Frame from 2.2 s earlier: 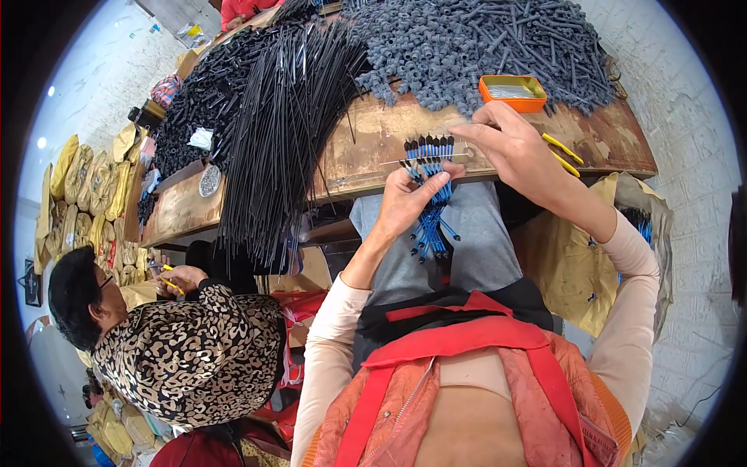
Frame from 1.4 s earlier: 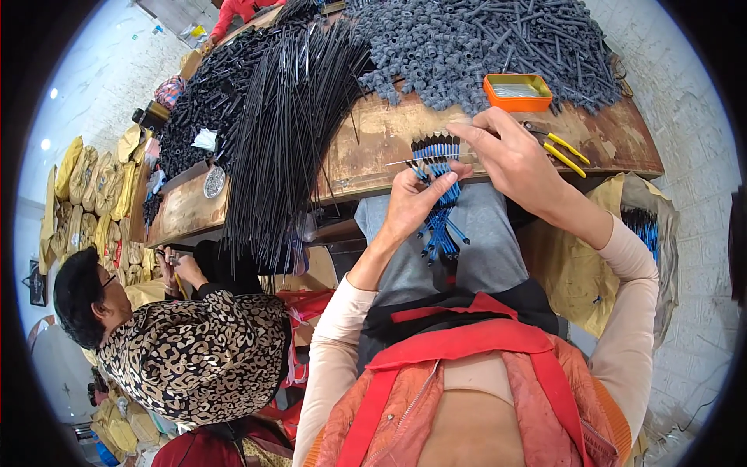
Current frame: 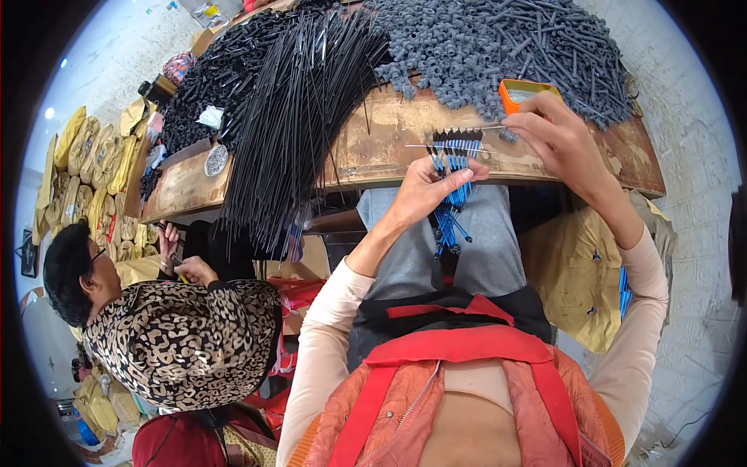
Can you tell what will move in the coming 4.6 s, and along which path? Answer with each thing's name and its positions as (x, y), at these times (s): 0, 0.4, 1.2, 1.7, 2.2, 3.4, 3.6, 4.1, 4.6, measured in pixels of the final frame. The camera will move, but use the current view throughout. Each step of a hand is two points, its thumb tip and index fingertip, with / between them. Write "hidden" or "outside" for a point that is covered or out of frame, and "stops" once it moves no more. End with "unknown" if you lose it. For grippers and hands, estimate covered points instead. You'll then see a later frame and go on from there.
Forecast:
bundle of blue and black umbrella ribs: (452, 190) (450, 191) (450, 188) (450, 203) (463, 210) (454, 168) (422, 134) (437, 240) (443, 205)
thin metal wire: (481, 128) (474, 126) (467, 124) (467, 140) hidden hidden hidden hidden hidden
left hand: (468, 174)/(477, 167) (465, 174)/(475, 167) (466, 172)/(476, 165) (468, 186)/(478, 175) (492, 191)/(498, 168) (487, 138)/(489, 105) (415, 62)/(416, 48) (460, 231)/(475, 213) (463, 196)/(468, 184)
right hand: (523, 131)/(512, 120) (522, 135)/(502, 119) (505, 132)/(494, 118) (510, 142)/(499, 129) (488, 117)/(448, 123) (490, 110)/(431, 132) (463, 148)/(407, 179) (479, 186)/(422, 187) (486, 199)/(477, 183)

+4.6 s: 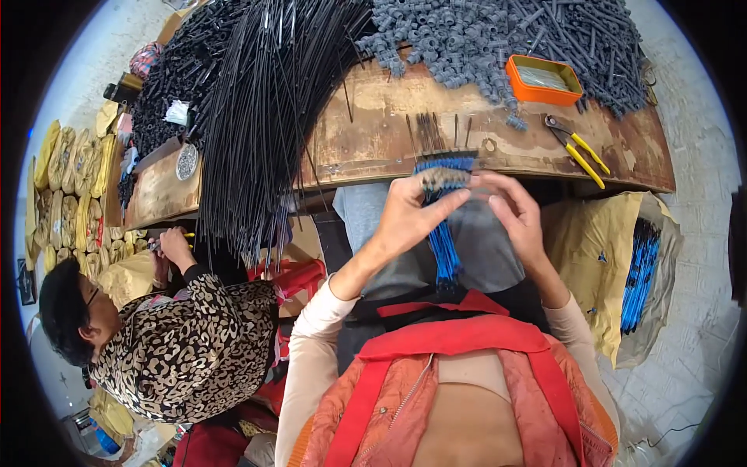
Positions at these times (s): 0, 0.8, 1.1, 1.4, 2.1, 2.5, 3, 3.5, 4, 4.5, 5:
bundle of blue and black umbrella ribs: (442, 210) (430, 178) (431, 188) (435, 202) (425, 206) (429, 204) (426, 194) (426, 197) stops
thin metal wire: hidden (446, 108) (445, 132) (444, 154) (441, 199) (439, 200) (436, 194) (454, 196) stops
thin metal wire: hidden hidden hidden hidden hidden hidden hidden (544, 61) (453, 114) (449, 116) hidden
left hand: (466, 201)/(472, 185) (383, 178)/(382, 160) (429, 196)/(409, 151) (439, 194)/(446, 151) (438, 190)/(443, 160) (434, 192)/(439, 159) (432, 194)/(442, 156) (436, 192)/(442, 155) stops
right hand: (492, 198)/(481, 178) (422, 148)/(409, 142) (417, 167)/(406, 157) (429, 204)/(413, 195) (427, 214)/(413, 206) (423, 220)/(406, 188) (551, 68)/(549, 62) (550, 74)/(546, 68) (471, 134)/(448, 115) (471, 130)/(450, 113) (458, 118)/(446, 109)

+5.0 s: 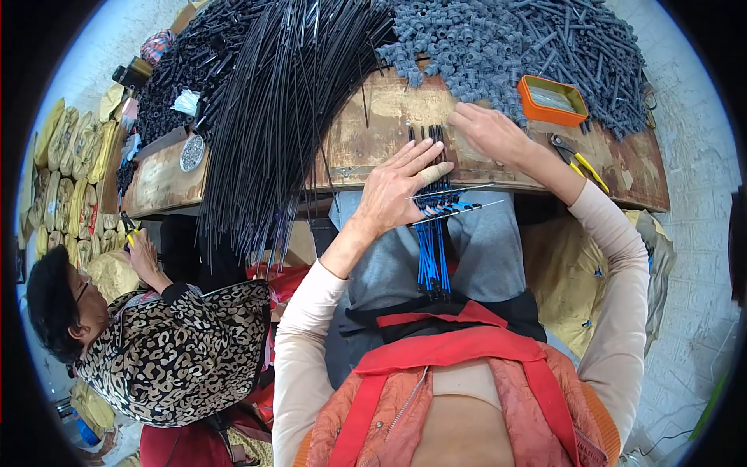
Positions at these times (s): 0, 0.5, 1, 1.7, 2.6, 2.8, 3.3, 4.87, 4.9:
thin metal wire: (459, 211) (461, 208) (463, 208) (469, 204) stops
right hand: (466, 131)/(455, 121) (461, 133)/(452, 123) (461, 135)/(435, 120) (449, 134)/(435, 121) (459, 130)/(439, 120) (461, 131)/(443, 121) (453, 134)/(440, 123) stops

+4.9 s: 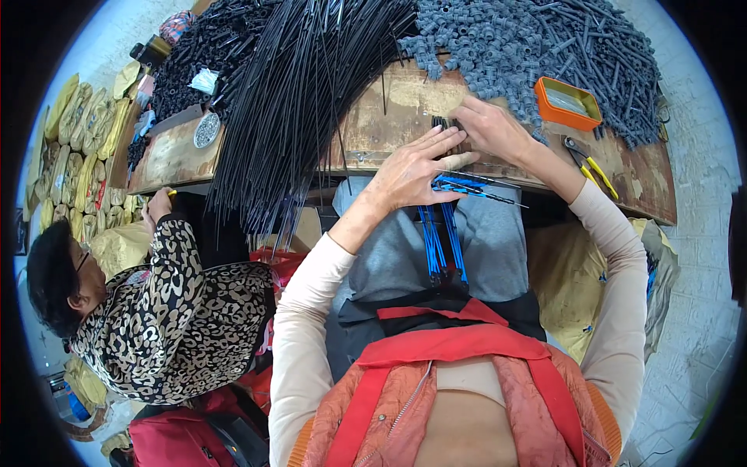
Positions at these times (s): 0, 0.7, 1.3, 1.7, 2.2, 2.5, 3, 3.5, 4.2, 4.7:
right hand: (467, 126)/(456, 116) (464, 129)/(456, 117) (465, 128)/(457, 118) (487, 128)/(486, 121) (480, 137)/(478, 131) (475, 134)/(473, 125) (480, 132)/(476, 123) (478, 133)/(473, 125) (470, 132)/(465, 123) (467, 132)/(447, 113)

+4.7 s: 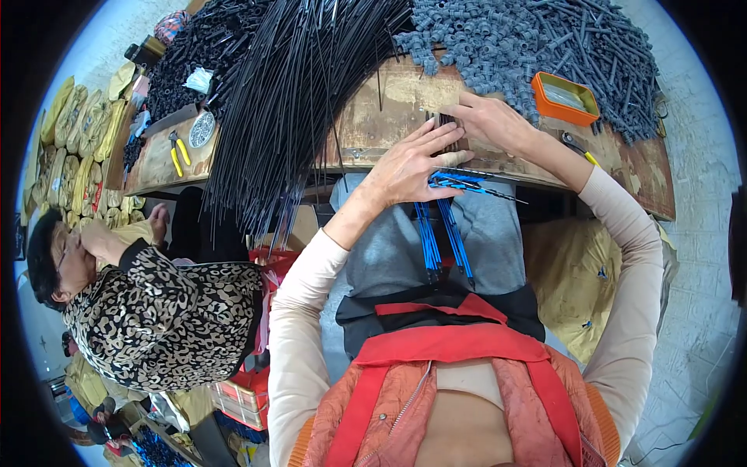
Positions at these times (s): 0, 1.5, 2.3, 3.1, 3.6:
bundle of blue and black umbrella ribs: (440, 196) (440, 196) (448, 190) (470, 229) (460, 231)
left hand: (458, 193)/(475, 154) (458, 190)/(472, 155) (455, 181)/(471, 145) (477, 254)/(477, 246) (429, 227)/(433, 210)
right hand: (464, 127)/(444, 108) (466, 123)/(454, 110) (433, 181)/(432, 150) (463, 221)/(455, 199) (451, 219)/(440, 204)

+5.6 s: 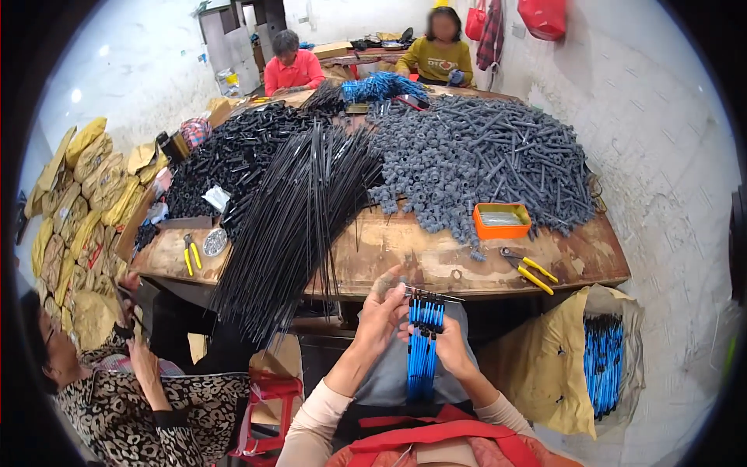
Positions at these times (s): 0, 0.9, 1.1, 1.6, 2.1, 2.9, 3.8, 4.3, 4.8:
thin metal wire: (435, 293) (438, 285) (437, 289) (433, 290) (433, 283) (433, 287) (426, 285) (426, 288) (430, 278)
gray plastic umbrella runner: (403, 288) (407, 275) (408, 281) (407, 282) (408, 275) (408, 279) (410, 277) (410, 281) (414, 275)
left hand: (401, 288)/(400, 271) (396, 278)/(403, 266) (398, 285)/(406, 273) (396, 287)/(402, 274) (404, 290)/(399, 281) (411, 293)/(405, 270) (410, 290)/(404, 271) (410, 294)/(408, 277) (409, 287)/(417, 279)
right hand: (412, 326)/(408, 313) (416, 320)/(410, 311) (417, 320)/(411, 312) (413, 320)/(407, 313) (415, 319)/(407, 312) (416, 321)/(407, 313) (426, 320)/(425, 306) (422, 317)/(418, 316) (427, 312)/(417, 314)

